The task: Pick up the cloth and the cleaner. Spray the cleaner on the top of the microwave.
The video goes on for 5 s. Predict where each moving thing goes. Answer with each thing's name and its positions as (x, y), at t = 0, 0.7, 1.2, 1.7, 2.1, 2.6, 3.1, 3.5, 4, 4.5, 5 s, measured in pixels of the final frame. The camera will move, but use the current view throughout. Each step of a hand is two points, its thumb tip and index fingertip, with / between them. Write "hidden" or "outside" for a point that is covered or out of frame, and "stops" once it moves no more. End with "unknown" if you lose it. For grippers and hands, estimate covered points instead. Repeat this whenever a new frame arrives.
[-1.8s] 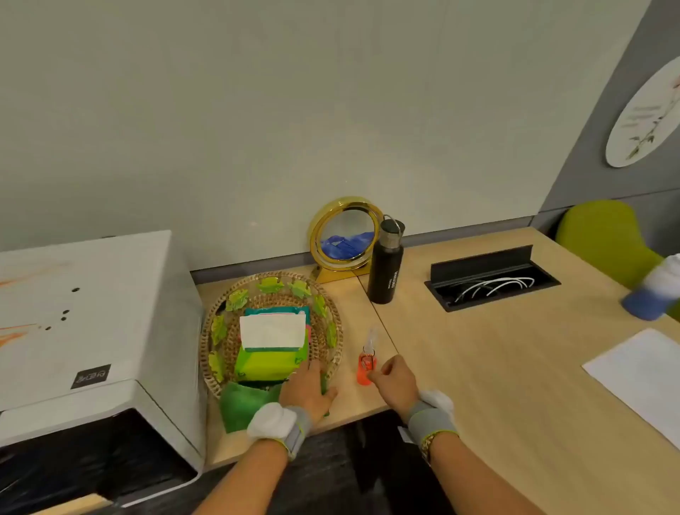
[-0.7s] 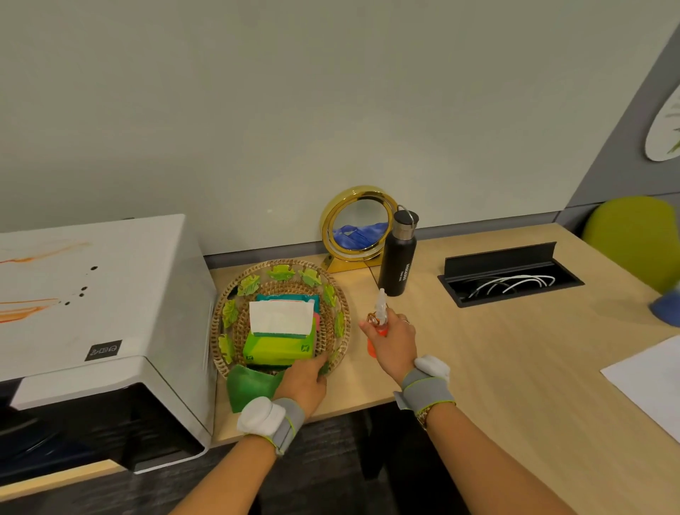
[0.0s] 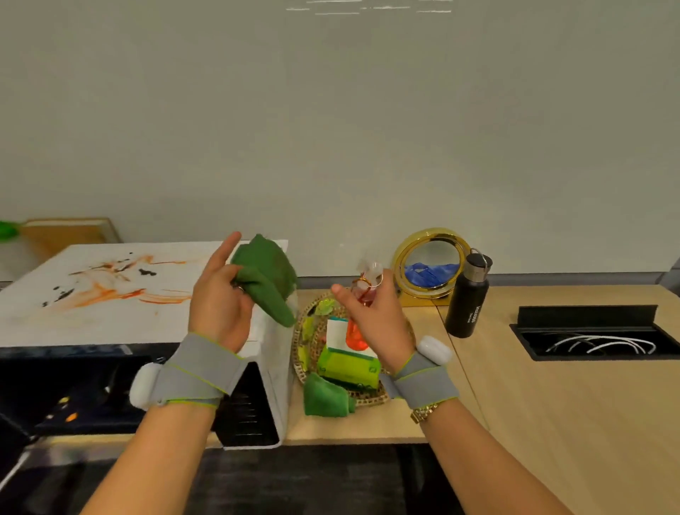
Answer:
green cleaning cloth: (266, 276) outside outside outside outside outside outside outside outside outside outside
small orange spray bottle: (361, 313) (40, 362) outside (13, 337) (55, 332) (108, 378) outside outside (81, 450) (9, 426) (41, 346)
left hand: (242, 271)/(245, 232) outside outside/(14, 295) outside/(3, 303) outside/(4, 302) outside/(2, 304) outside outside outside outside outside
right hand: (336, 286)/(359, 271) (21, 321)/(22, 330) outside (32, 278)/(26, 325) (94, 266)/(79, 308) (142, 309)/(134, 352) outside outside (91, 402)/(112, 421) (23, 386)/(43, 404) (87, 279)/(91, 311)

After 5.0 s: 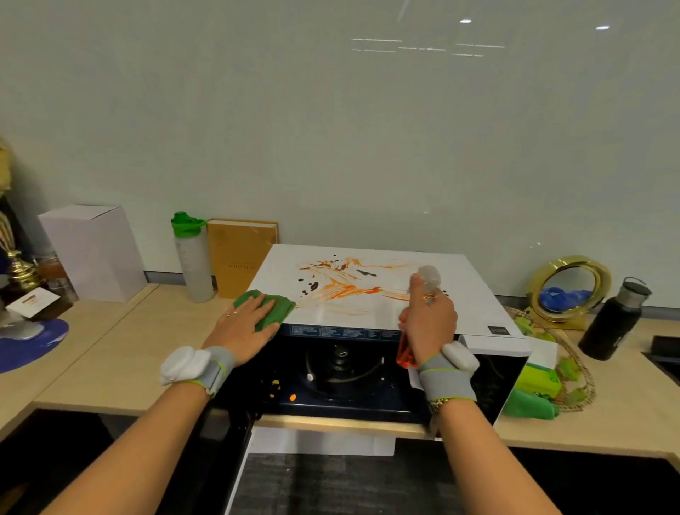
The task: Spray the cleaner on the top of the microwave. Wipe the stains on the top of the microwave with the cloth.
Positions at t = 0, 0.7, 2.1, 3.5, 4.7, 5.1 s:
green cleaning cloth: (267, 308) (348, 283) (594, 356) (469, 281) (281, 285) (292, 277)
small orange spray bottle: (414, 324) (434, 340) (625, 400) outside hidden hidden
left hand: (281, 320)/(274, 294) (337, 262)/(342, 265) (594, 342)/(583, 355) (441, 265)/(452, 260) (254, 289)/(255, 278) (258, 287)/(255, 275)
right hand: (417, 273)/(405, 300) (413, 301)/(418, 320) (618, 408)/(610, 381) (476, 273)/(457, 268) (272, 296)/(274, 277) (281, 281)/(286, 269)

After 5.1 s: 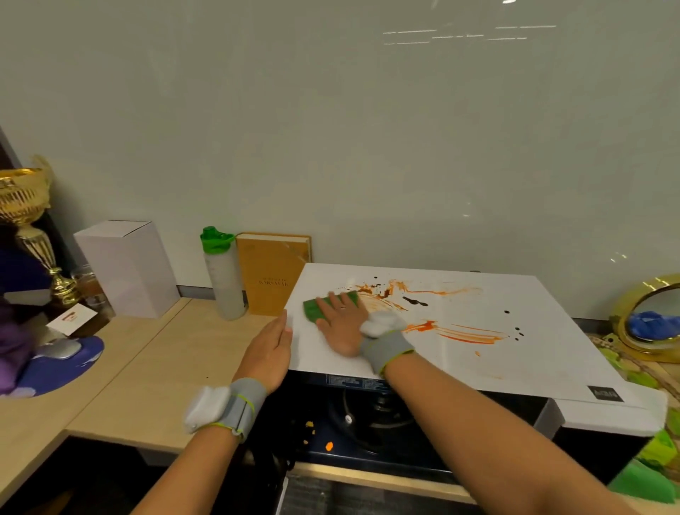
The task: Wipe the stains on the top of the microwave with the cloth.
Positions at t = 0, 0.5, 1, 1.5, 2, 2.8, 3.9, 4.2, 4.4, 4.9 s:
green cleaning cloth: (327, 307) (335, 311) (317, 312) (316, 326) (318, 318) (359, 303) (326, 280) (333, 294) (327, 279) (327, 271)
left hand: (288, 324)/(285, 307) (290, 332)/(274, 312) (289, 331)/(280, 316) (286, 315)/(280, 316) (284, 319)/(278, 316) (287, 325)/(274, 319) (284, 322)/(278, 315) (281, 322)/(276, 316) (286, 316)/(281, 312) (284, 314)/(289, 303)
right hand: (315, 314)/(320, 297) (320, 325)/(318, 304) (306, 328)/(306, 302) (307, 342)/(313, 311) (308, 334)/(309, 308) (347, 315)/(352, 292) (316, 290)/(314, 274) (335, 305)/(326, 286) (320, 289)/(316, 273) (321, 279)/(315, 264)

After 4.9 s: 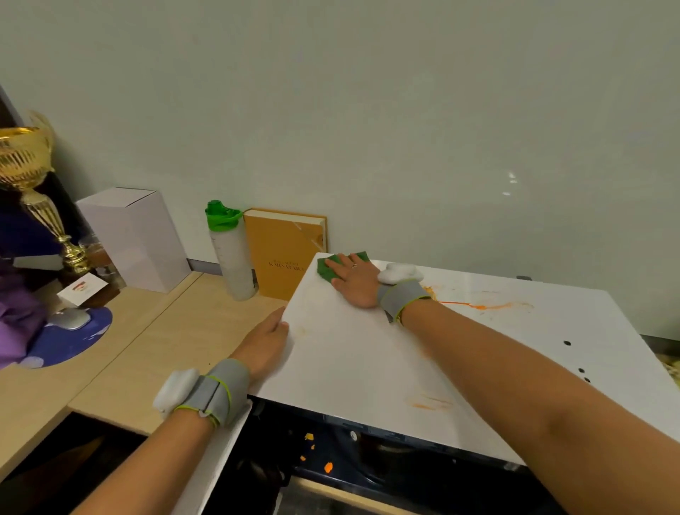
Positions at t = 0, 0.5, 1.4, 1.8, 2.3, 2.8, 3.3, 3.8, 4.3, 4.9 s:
green cleaning cloth: (340, 265) (320, 268) (315, 303) (324, 307) (365, 319) (340, 351) (360, 362) (370, 354) (393, 346) (348, 292)
left hand: (283, 319)/(292, 303) (287, 317)/(295, 304) (278, 319)/(283, 317) (278, 317)/(289, 325) (286, 321)/(285, 315) (385, 366)/(379, 320) (399, 386)/(395, 332) (401, 377)/(401, 327) (426, 366)/(429, 325) (372, 302)/(364, 273)
right hand: (332, 277)/(327, 256) (314, 281)/(309, 259) (304, 318)/(303, 291) (310, 323)/(308, 295) (348, 333)/(352, 303) (382, 392)/(373, 348) (445, 393)/(444, 366) (451, 382)/(447, 365) (459, 378)/(452, 363) (477, 386)/(480, 352)

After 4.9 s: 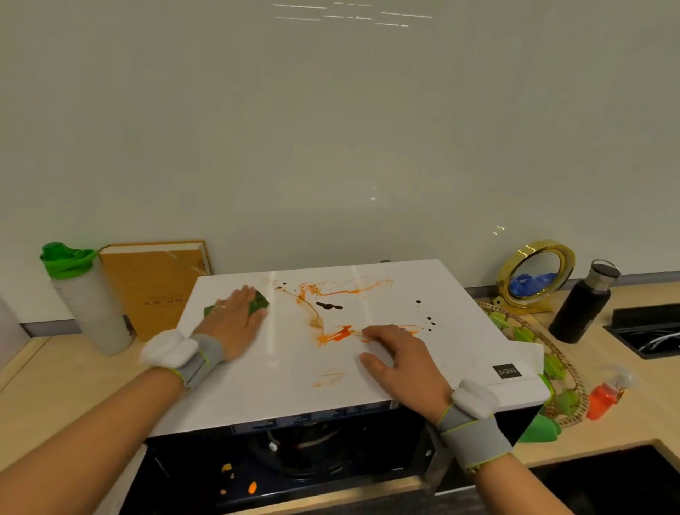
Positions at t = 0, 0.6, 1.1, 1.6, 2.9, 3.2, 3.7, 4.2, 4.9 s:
green cleaning cloth: (238, 307) (273, 292) (286, 290) (252, 289) (335, 320) (307, 325) (338, 357) (314, 302) (316, 335)
left hand: (263, 309)/(252, 285) (299, 289)/(285, 272) (309, 291)/(294, 274) (274, 286)/(259, 269) (365, 326)/(362, 300) (326, 334)/(328, 303) (363, 376)/(374, 338) (340, 306)/(342, 284) (347, 342)/(348, 313)
right hand: (360, 351)/(359, 325) (367, 347)/(365, 318) (373, 350)/(368, 321) (399, 340)/(398, 310) (411, 343)/(414, 319) stops

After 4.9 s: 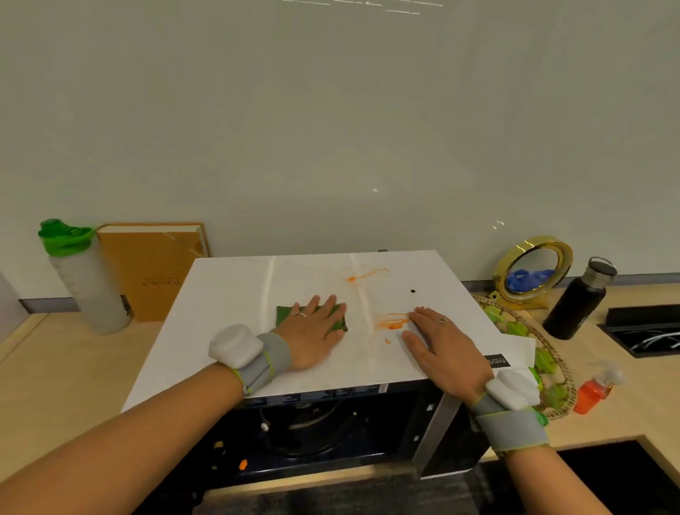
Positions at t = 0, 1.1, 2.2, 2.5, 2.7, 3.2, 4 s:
green cleaning cloth: (310, 319) (358, 327) (385, 312) (427, 331) (416, 293) (399, 296) (362, 258)
left hand: (340, 327)/(343, 299) (271, 314)/(266, 289) (311, 319)/(299, 295) (309, 322)/(300, 299) (310, 322)/(300, 301) (309, 319)/(297, 293) (311, 316)/(297, 288)
right hand: (404, 329)/(409, 306) (351, 331)/(342, 303) (368, 321)/(359, 292) (422, 339)/(401, 307) (409, 300)/(399, 276) (399, 302)/(384, 277) (357, 262)/(356, 244)

